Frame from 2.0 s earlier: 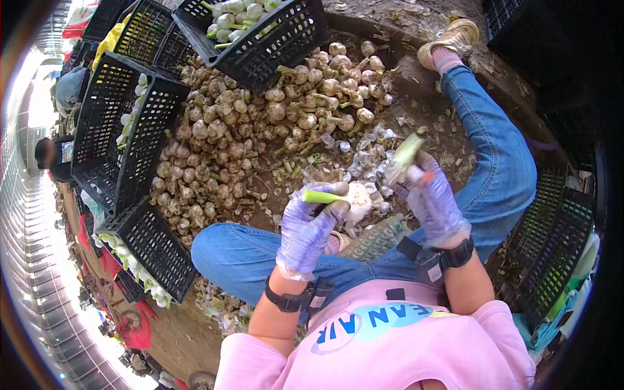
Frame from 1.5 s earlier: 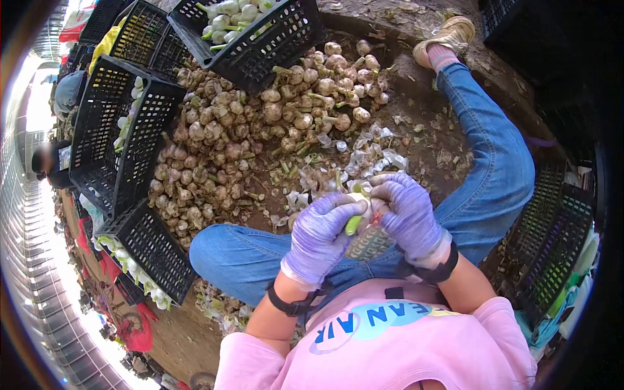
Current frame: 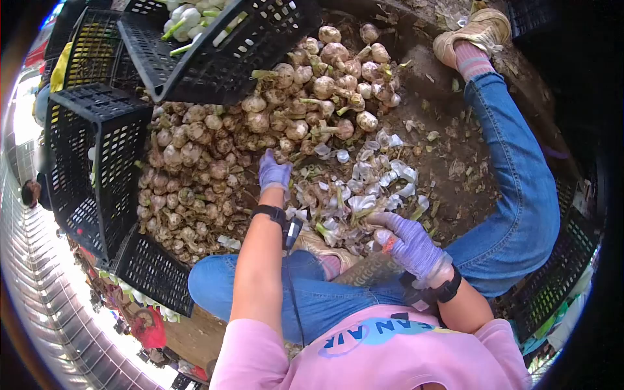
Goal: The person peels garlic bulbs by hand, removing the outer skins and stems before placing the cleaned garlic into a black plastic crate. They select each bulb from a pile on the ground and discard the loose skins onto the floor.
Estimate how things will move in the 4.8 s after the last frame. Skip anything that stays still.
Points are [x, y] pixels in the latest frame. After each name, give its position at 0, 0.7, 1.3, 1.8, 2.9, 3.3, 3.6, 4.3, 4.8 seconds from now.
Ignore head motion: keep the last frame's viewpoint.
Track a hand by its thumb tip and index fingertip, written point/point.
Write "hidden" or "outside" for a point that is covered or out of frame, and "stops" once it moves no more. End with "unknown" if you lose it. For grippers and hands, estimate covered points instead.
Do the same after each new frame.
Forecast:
garlic bulb with green stem: [281, 155] [344, 289] [355, 334] [351, 313] [77, 98] hidden hidden hidden hidden
garlic bulb with green stem: [296, 130] [296, 130] [296, 130] [296, 130] [296, 130] [298, 129] [296, 129] [362, 309] [342, 309]
left hand: [284, 161]/[267, 149] [365, 295]/[342, 253] [347, 339]/[354, 287] [326, 284]/[348, 254] [116, 184]/[130, 141] [303, 135]/[282, 131] [307, 135]/[281, 131] [367, 302]/[369, 311] [312, 306]/[347, 260]
right hand: [378, 238]/[372, 223] [377, 281]/[373, 249] [380, 309]/[371, 291] [394, 299]/[375, 274] [380, 267]/[372, 244] [380, 234]/[374, 214] [381, 229]/[373, 211] [380, 304]/[376, 276] [375, 316]/[368, 296]

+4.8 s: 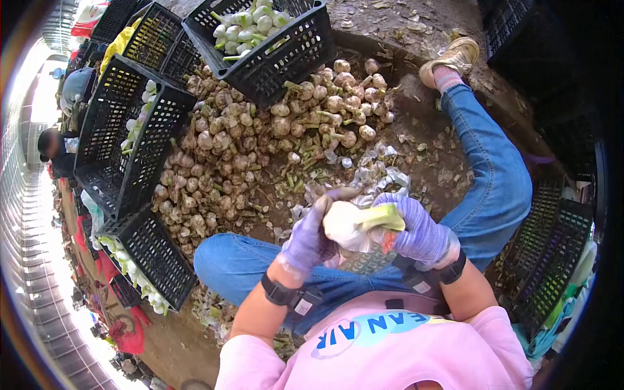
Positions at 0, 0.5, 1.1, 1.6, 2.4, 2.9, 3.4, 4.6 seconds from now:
garlic bulb with green stem: [345, 222] [359, 206] [334, 178] [347, 198] hidden hidden hidden hidden
garlic bulb with green stem: hidden hidden hidden hidden [284, 127] [350, 195] [351, 216] [329, 169]
left hand: [322, 201]/[348, 189] [357, 213]/[354, 189] [319, 188]/[321, 171] [328, 195]/[326, 180] [293, 137]/[270, 122] [359, 215]/[336, 174] [344, 217]/[352, 194] [297, 176]/[313, 163]
right hand: [374, 228]/[366, 212] [400, 193]/[378, 183] [450, 188]/[453, 152] [420, 171]/[416, 166] [371, 177]/[367, 165] [372, 181]/[372, 163] [382, 216]/[373, 200] [384, 207]/[395, 168]

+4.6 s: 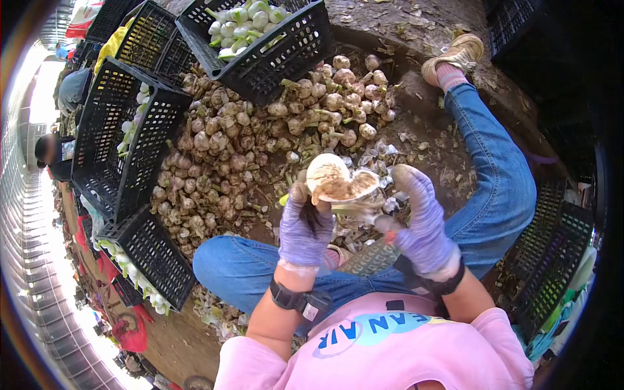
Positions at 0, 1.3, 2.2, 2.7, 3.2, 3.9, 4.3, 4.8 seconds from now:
garlic bulb with green stem: [278, 127] [291, 137] [342, 217] [350, 209] [336, 198] [353, 206] [353, 208] [223, 15]
left hand: [294, 185]/[311, 170] [296, 126]/[287, 122] [326, 211]/[350, 202] [343, 199]/[348, 187] [317, 206]/[321, 180] [322, 194]/[343, 189] [329, 195]/[336, 193] [271, 77]/[270, 79]
right hand: [385, 218]/[396, 179] [372, 186]/[366, 170] [373, 220]/[364, 210] [384, 207]/[365, 194] [458, 172]/[436, 162] [388, 196]/[396, 178] [371, 213]/[373, 195] [375, 190]/[376, 182]

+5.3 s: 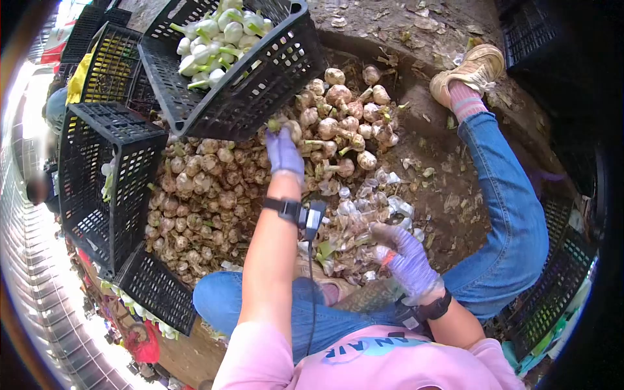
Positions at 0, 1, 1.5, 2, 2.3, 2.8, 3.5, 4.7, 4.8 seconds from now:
garlic bulb with green stem: [290, 131] [339, 298] [359, 297] [350, 284] [347, 279] [344, 259] [177, 61] hidden hidden
garlic bulb with green stem: [284, 159] [284, 159] [284, 159] [284, 159] [284, 159] [284, 159] [284, 159] [348, 298] [346, 297]
left hand: [288, 123]/[284, 119] [326, 314]/[347, 295] [341, 327]/[345, 292] [337, 337]/[351, 297] [324, 320]/[324, 297] [306, 300]/[325, 277] [270, 167]/[259, 154] [360, 333]/[336, 322] [358, 338]/[334, 316]
right hand: [377, 252]/[374, 232] [364, 334]/[358, 322] [399, 317]/[369, 297] [402, 322]/[377, 291] [443, 297]/[428, 270] [361, 325]/[371, 309] [376, 268]/[371, 253] [367, 331]/[360, 308] [367, 331]/[359, 308]

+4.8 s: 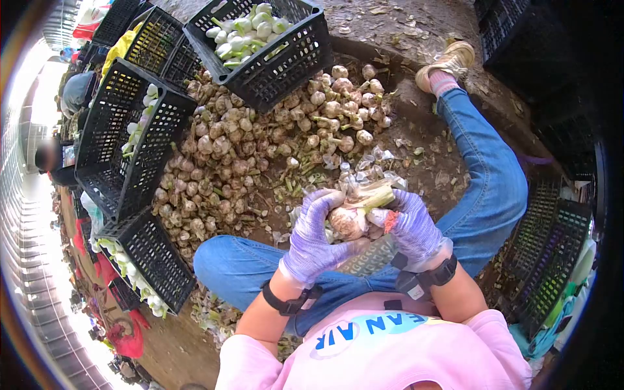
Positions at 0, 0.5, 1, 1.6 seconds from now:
left hand: [363, 244]/[339, 198] [362, 239]/[341, 192] [338, 215]/[347, 196] [354, 214]/[347, 193]
right hand: [371, 213]/[361, 198] [370, 205]/[361, 193] [368, 221]/[359, 206] [394, 200]/[370, 190]

